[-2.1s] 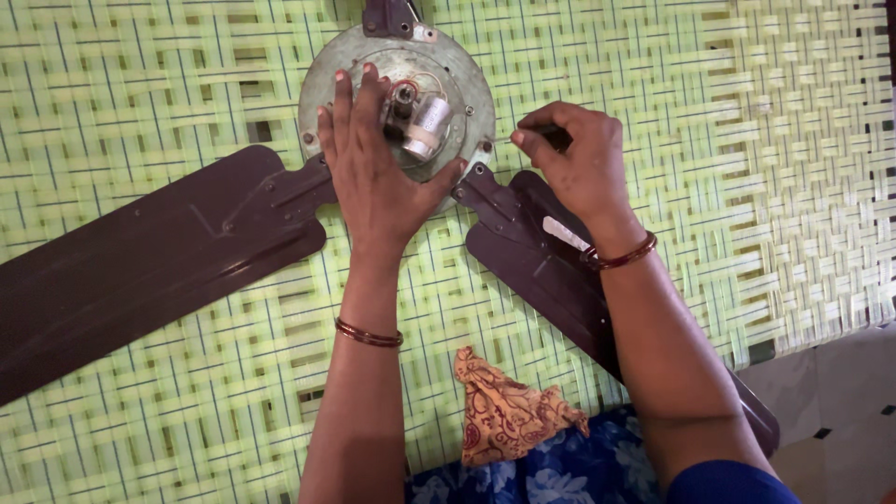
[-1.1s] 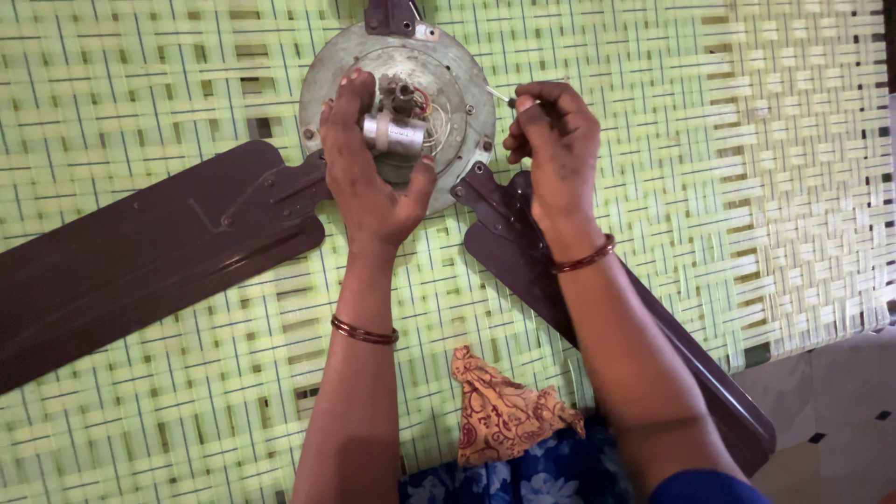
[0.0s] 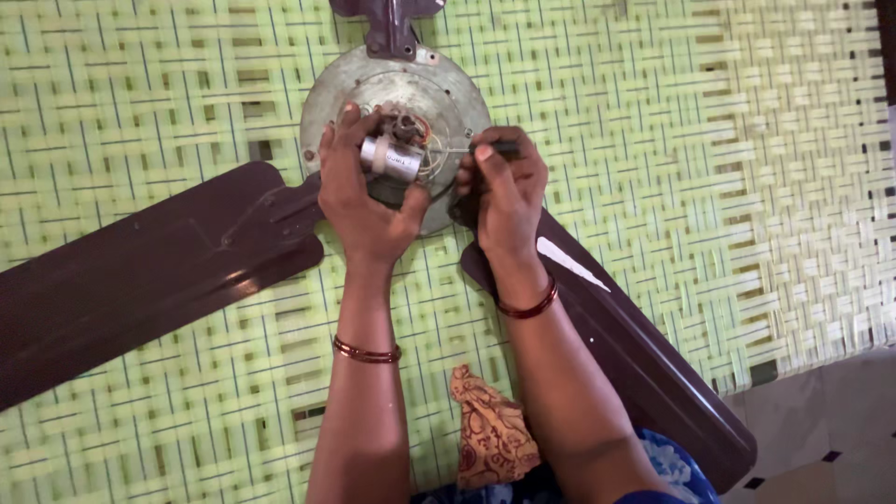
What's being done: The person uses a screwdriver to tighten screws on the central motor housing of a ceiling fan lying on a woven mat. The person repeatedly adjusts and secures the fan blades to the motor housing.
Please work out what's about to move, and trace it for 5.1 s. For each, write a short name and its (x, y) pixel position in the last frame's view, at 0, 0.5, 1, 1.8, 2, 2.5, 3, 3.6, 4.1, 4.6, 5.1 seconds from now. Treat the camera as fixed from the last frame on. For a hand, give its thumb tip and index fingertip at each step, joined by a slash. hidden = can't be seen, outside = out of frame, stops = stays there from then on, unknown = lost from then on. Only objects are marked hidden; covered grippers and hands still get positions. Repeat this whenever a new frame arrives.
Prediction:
small black-handled screwdriver: (479, 148) (483, 152) (466, 154) (503, 142) (499, 144) (481, 147) (478, 149) (473, 150) (469, 149) (467, 149) (467, 157)
silver cylindrical fan capacitor: (392, 160) (403, 160) (407, 163) (437, 106) (417, 93) (434, 104) (432, 100) stops
left hand: (411, 176)/(376, 117) (409, 180)/(377, 125) (405, 171)/(379, 130) (407, 176)/(379, 140) (419, 167)/(387, 107) (428, 157)/(400, 106) (424, 154)/(396, 109) (424, 153)/(396, 111) (422, 156)/(393, 115) (423, 157)/(380, 112) (419, 158)/(377, 114)
right hand: (483, 148)/(480, 143) (498, 149)/(492, 144) (470, 156)/(463, 147) (509, 143)/(505, 136) (508, 146)/(497, 137) (485, 155)/(485, 139) (484, 157)/(485, 146) (477, 154)/(475, 146) (475, 150)/(469, 126) (482, 144)/(469, 136) (472, 150)/(463, 166)

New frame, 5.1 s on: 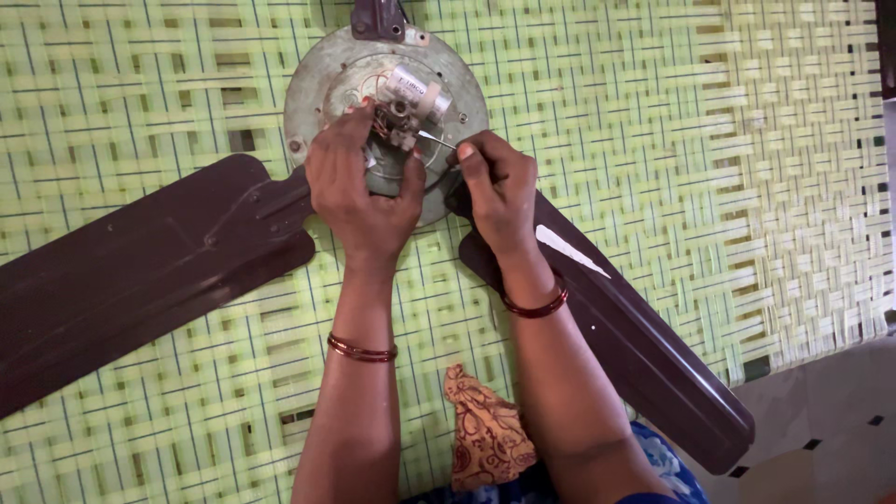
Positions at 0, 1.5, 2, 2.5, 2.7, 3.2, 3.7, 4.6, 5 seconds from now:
left hand: (413, 151)/(370, 106) (418, 150)/(371, 113) (418, 152)/(371, 116) (417, 152)/(374, 116) (419, 151)/(375, 115) (417, 153)/(386, 121) (415, 154)/(385, 122) stops
right hand: (466, 143)/(456, 159) (477, 134)/(455, 164) (483, 135)/(457, 164) (475, 136)/(457, 168) (469, 138)/(458, 167) (467, 147)/(457, 161) (462, 145)/(456, 169) (458, 147)/(455, 173) (455, 148)/(452, 166)

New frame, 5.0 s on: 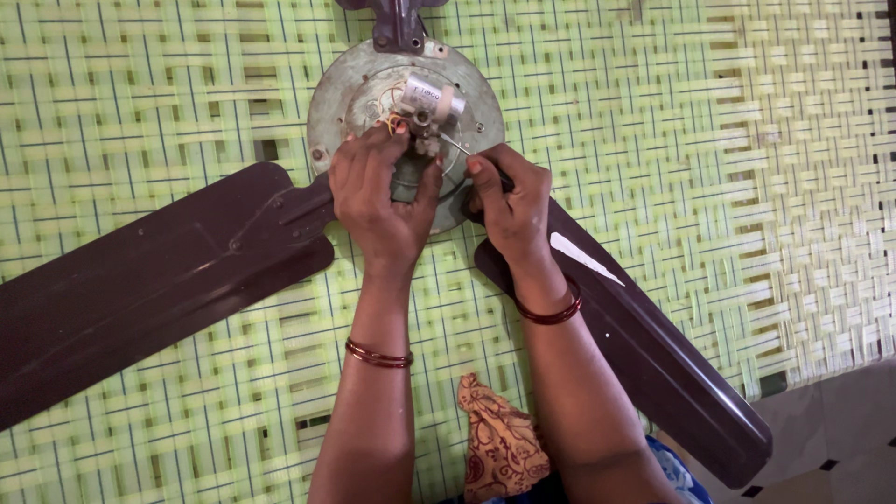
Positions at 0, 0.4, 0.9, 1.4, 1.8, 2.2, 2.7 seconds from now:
small black-handled screwdriver: (476, 160) (473, 160) (469, 165) (471, 161) (472, 156) (472, 159) (489, 179)
silver cylindrical fan capacitor: (434, 98) (431, 95) (431, 97) (443, 107) (440, 103) (442, 108) (447, 112)
right hand: (473, 157)/(469, 175) (466, 158)/(471, 168) (458, 163)/(469, 173) (469, 160)/(460, 187) (473, 149)/(465, 187) (474, 173)/(474, 168) (490, 190)/(485, 178)

